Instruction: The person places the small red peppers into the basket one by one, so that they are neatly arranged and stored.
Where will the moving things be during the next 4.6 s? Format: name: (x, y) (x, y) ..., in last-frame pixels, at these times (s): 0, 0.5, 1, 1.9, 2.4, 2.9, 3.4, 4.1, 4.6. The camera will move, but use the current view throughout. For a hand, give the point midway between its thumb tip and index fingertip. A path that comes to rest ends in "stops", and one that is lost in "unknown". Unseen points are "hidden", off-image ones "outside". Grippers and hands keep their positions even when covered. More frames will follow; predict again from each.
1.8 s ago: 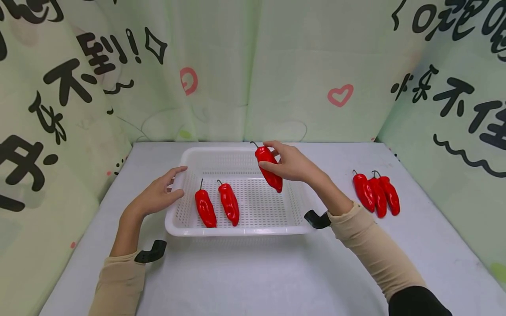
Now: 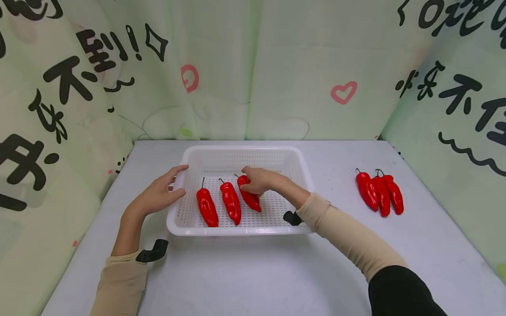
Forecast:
red pepper: (248, 193) (239, 202) (235, 202) stops
red pepper: (231, 202) (224, 204) (220, 204) stops
right hand: (249, 181) (244, 188) (241, 189) (251, 173) (265, 169) (279, 167) (298, 164) (325, 164) (344, 166)

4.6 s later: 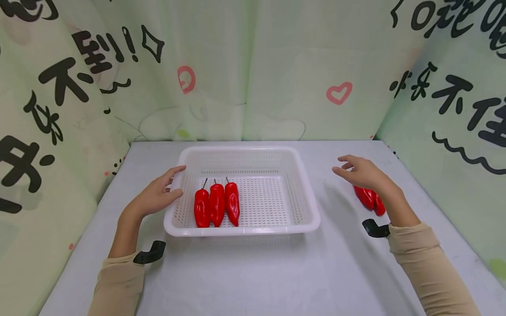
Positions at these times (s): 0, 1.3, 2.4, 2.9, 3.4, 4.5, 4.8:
red pepper: (364, 196) (362, 190) (350, 186) (346, 179) (334, 170) (312, 161) (303, 163)
right hand: (340, 166) (362, 178) (356, 183) (352, 177) (341, 167) (318, 159) (310, 160)

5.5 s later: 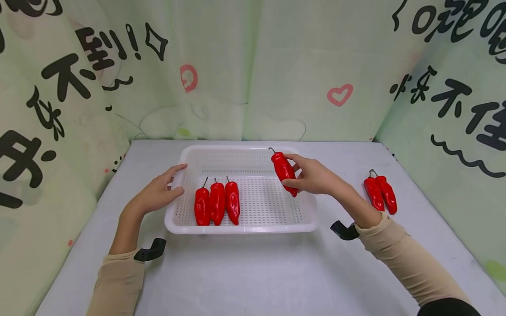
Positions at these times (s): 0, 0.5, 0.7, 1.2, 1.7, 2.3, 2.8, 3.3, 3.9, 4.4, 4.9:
red pepper: (285, 173) (272, 183) (267, 187) (259, 192) (252, 195) (247, 203) stops
right hand: (290, 170) (278, 180) (272, 184) (265, 188) (260, 191) (259, 193) (267, 183) (284, 173) (305, 169) (325, 163) (335, 168)

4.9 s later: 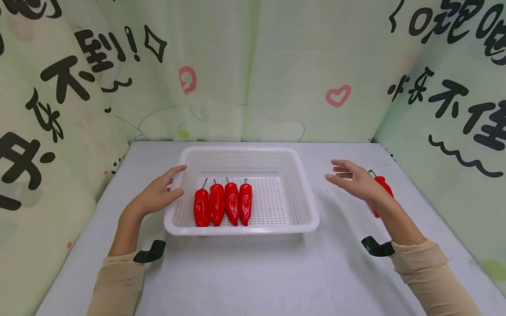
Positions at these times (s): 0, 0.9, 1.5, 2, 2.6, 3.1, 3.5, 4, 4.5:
red pepper: (376, 212) (376, 212) (372, 196) (370, 194) (361, 197) (358, 195) (353, 188) (349, 184) (342, 181)
right hand: (334, 169) (361, 177) (370, 183) (370, 188) (365, 192) (362, 190) (357, 184) (352, 179) (346, 177)

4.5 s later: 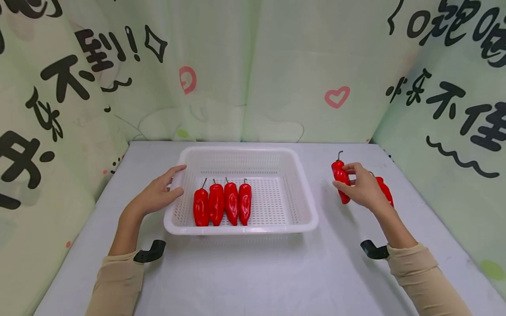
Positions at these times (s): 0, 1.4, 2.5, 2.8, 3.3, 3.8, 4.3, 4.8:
red pepper: (342, 181) (315, 176) (288, 184) (280, 188) (272, 195) (267, 195) (259, 201) (258, 202)
right hand: (345, 177) (319, 170) (292, 178) (284, 182) (275, 189) (270, 190) (268, 193) (273, 185)

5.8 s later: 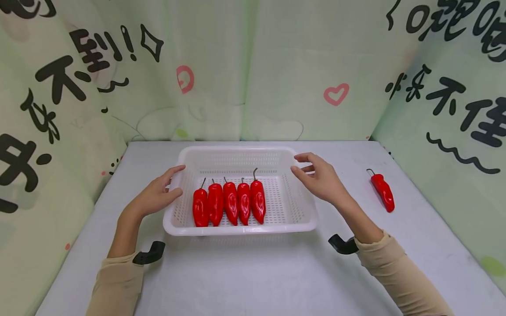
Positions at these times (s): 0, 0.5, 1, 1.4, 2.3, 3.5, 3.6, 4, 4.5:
right hand: (300, 164) (315, 165) (325, 169) (334, 169) (347, 170) (373, 175) (376, 176) (380, 181) (384, 184)

